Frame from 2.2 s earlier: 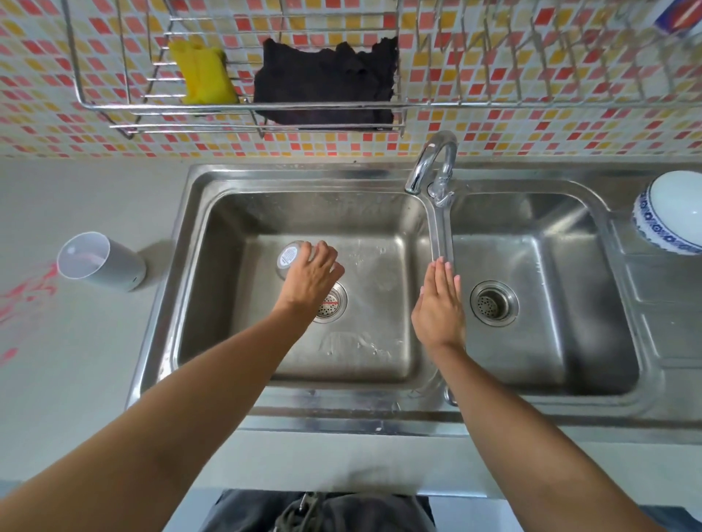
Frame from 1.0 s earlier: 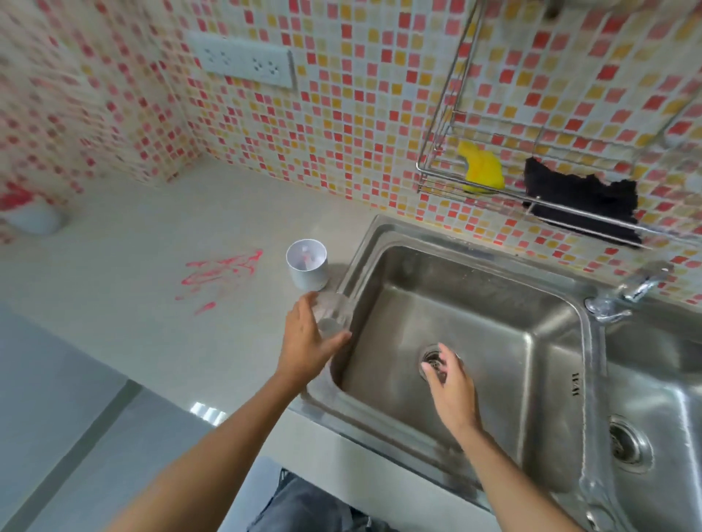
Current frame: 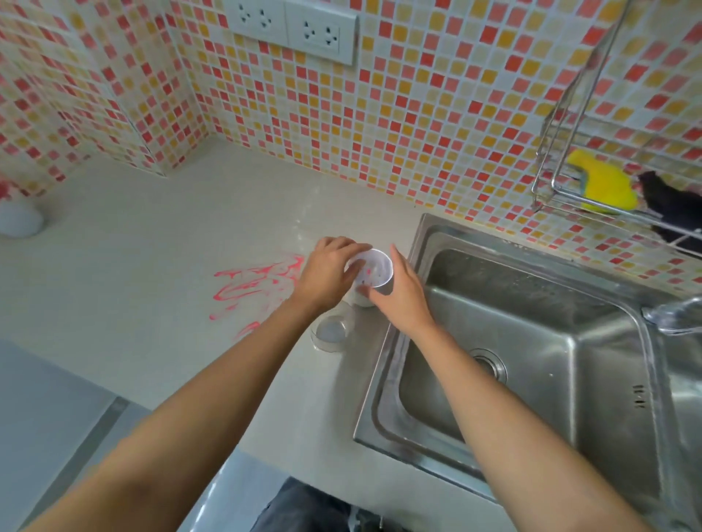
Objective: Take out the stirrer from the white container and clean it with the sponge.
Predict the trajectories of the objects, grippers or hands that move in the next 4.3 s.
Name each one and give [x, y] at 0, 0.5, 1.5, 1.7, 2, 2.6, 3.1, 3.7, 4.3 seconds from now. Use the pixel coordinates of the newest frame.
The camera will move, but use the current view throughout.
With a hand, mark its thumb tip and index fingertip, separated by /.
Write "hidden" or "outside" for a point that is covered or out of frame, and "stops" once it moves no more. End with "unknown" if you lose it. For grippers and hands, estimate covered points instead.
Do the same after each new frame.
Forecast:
small white stirrer stick: hidden hidden [487, 259] [508, 256] [511, 260] [557, 271] [576, 290] [576, 309] [595, 305]
yellow and green sponge: [603, 182] [603, 182] [591, 170] [574, 165] [561, 163] [572, 277] [569, 297] [563, 315] [587, 305]
left hand: [357, 259]/[366, 244] [368, 262]/[374, 263] [493, 226]/[487, 230] [503, 228]/[500, 233] [500, 238]/[496, 242] [567, 267]/[565, 281] [598, 290]/[591, 304] [591, 305]/[594, 321] [599, 307]/[586, 304]
right hand: [357, 283]/[394, 243] [353, 286]/[383, 248] [616, 173]/[619, 147] [588, 169]/[596, 148] [591, 176]/[584, 169] [611, 290]/[614, 270] [612, 311]/[609, 288] [589, 332]/[601, 307] [620, 321]/[621, 294]

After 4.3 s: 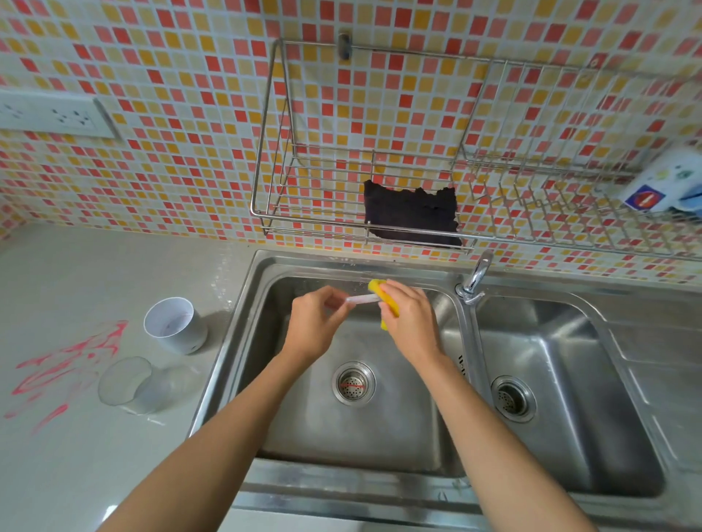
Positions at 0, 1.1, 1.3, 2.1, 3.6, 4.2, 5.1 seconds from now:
small white stirrer stick: [361, 298] [364, 307] [370, 299] [374, 310] [422, 308] [454, 309] [453, 311]
yellow and green sponge: [384, 298] [379, 303] [391, 294] [389, 315] [474, 316] [461, 315] [465, 348]
left hand: [351, 301]/[346, 300] [364, 318]/[359, 305] [361, 300]/[354, 301] [364, 293]/[361, 317] [419, 305]/[417, 304] [455, 310]/[454, 305] [457, 312]/[459, 303]
right hand: [385, 307]/[378, 283] [382, 315]/[376, 297] [391, 306]/[385, 284] [387, 326]/[387, 298] [475, 320]/[493, 298] [463, 312]/[473, 286] [473, 337]/[473, 322]

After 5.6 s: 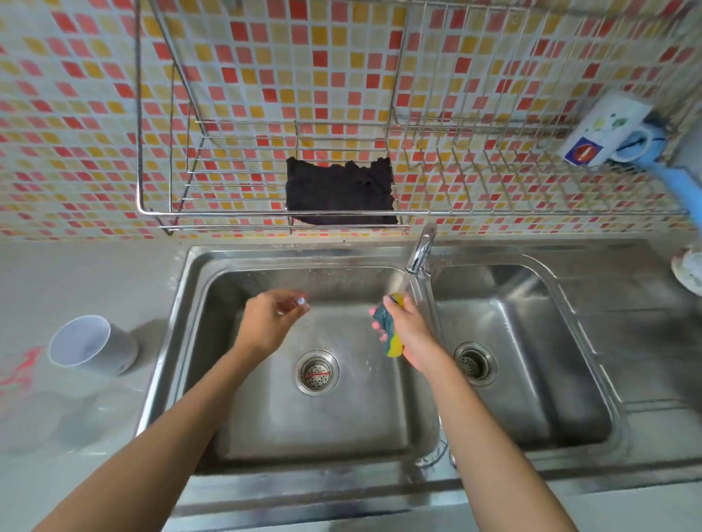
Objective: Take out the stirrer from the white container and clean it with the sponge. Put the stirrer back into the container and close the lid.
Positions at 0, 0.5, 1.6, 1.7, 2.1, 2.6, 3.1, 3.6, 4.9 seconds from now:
small white stirrer stick: [302, 302] [283, 312] [283, 313] [281, 313] [271, 352] [248, 360] [199, 324] [155, 327] [64, 337]
yellow and green sponge: [389, 325] [394, 324] [431, 282] [433, 284] [374, 345] [355, 356] [280, 281] [227, 175] [235, 192]
left hand: [307, 307]/[304, 300] [288, 316]/[285, 309] [288, 316]/[287, 308] [286, 316]/[285, 310] [278, 351]/[275, 345] [252, 359]/[251, 354] [187, 310]/[186, 306] [143, 308]/[143, 311] [60, 330]/[68, 325]
right hand: [385, 299]/[386, 302] [392, 289]/[386, 296] [437, 263]/[429, 261] [442, 268]/[435, 264] [368, 345]/[366, 350] [347, 365]/[351, 360] [269, 245]/[267, 245] [211, 164]/[233, 154] [82, 383]/[101, 335]

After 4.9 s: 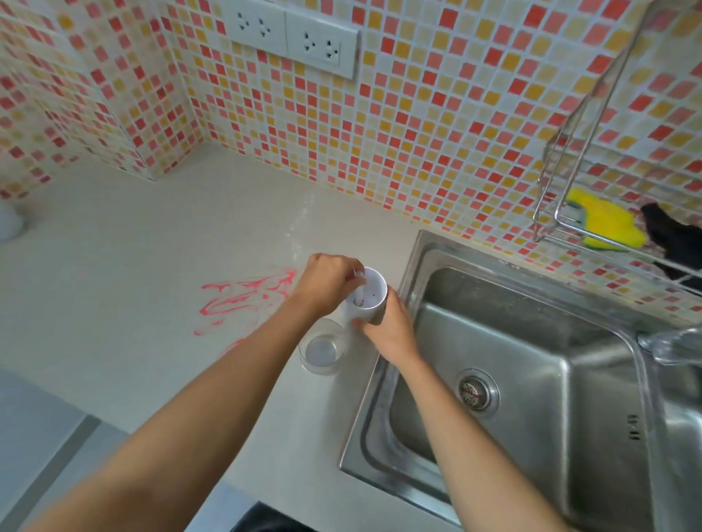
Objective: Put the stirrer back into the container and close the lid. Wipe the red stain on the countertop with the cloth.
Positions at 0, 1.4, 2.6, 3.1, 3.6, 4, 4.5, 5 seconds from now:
white cylindrical container: [367, 295] [329, 328] [331, 334] [331, 334] [331, 334] [331, 334] [331, 334] [343, 328]
black cloth: [675, 243] [675, 243] [675, 243] [675, 243] outside [676, 250] [694, 205] [381, 351]
left hand: [362, 274]/[361, 270] [339, 368]/[317, 311] [297, 349]/[290, 302] [453, 320]/[444, 266] [636, 282]/[622, 206] [640, 286]/[627, 207] [454, 296]/[434, 232] [353, 365]/[334, 286]
right hand: [352, 323]/[369, 288] [327, 351]/[315, 295] [322, 311]/[364, 265] [502, 333]/[544, 297] [672, 225]/outside outside outside [381, 356]/[377, 346]

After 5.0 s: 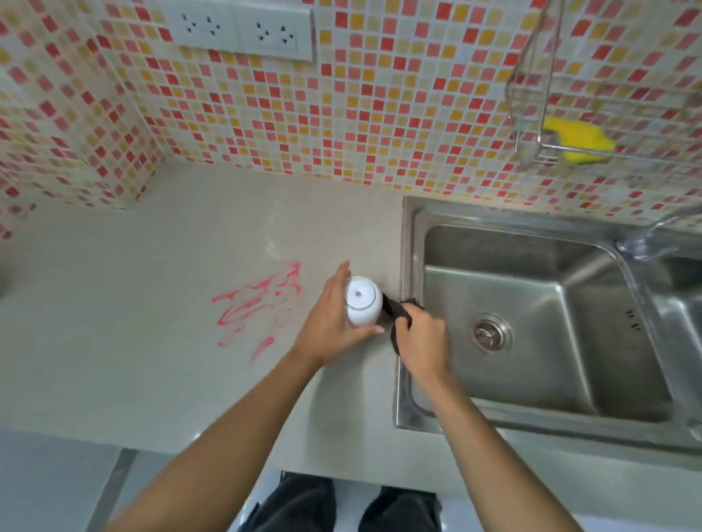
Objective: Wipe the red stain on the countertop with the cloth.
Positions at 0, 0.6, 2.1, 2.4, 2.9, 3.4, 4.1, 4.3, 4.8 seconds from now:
white cylindrical container: [363, 302] [320, 274] [158, 222] [166, 210] [143, 196] [158, 198] [203, 199] [194, 207] [184, 201]
black cloth: [399, 318] [394, 342] [309, 267] [320, 294] [337, 230] [270, 276] [334, 325] [357, 230] [305, 379]
left hand: [385, 330]/[346, 263] [338, 304]/[310, 256] [185, 246]/[139, 208] [191, 235]/[148, 198] [174, 222]/[128, 189] [188, 224]/[143, 190] [228, 227]/[190, 191] [222, 236]/[185, 204] [212, 230]/[173, 189]
right hand: [405, 317]/[398, 310] [347, 352]/[359, 318] [263, 263]/[263, 245] [271, 287]/[277, 264] [294, 221]/[301, 207] [226, 275]/[227, 255] [289, 313]/[292, 290] [320, 225]/[325, 210] [259, 390]/[253, 358]

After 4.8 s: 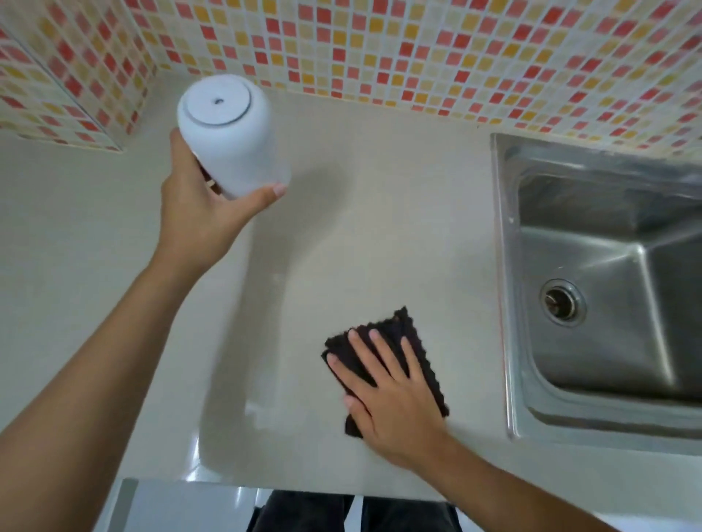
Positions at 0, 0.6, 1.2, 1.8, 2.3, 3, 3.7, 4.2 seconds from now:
white cylindrical container: [233, 136] [193, 145] [229, 148] [339, 170] [346, 173] [370, 252] [368, 258] [368, 258]
black cloth: [384, 367] [254, 313] [388, 185] [436, 259] [476, 324] [473, 278] [499, 322] outside
left hand: [281, 187]/[207, 115] [245, 196]/[159, 117] [276, 195]/[203, 128] [369, 212]/[323, 154] [376, 216]/[324, 157] [399, 289]/[354, 229] [509, 298]/[500, 301] outside
right hand: [350, 398]/[335, 357] [223, 344]/[202, 315] [358, 184]/[351, 160] [406, 270]/[399, 240] [442, 323]/[444, 287] [456, 276]/[460, 238] [524, 277]/[515, 274] outside

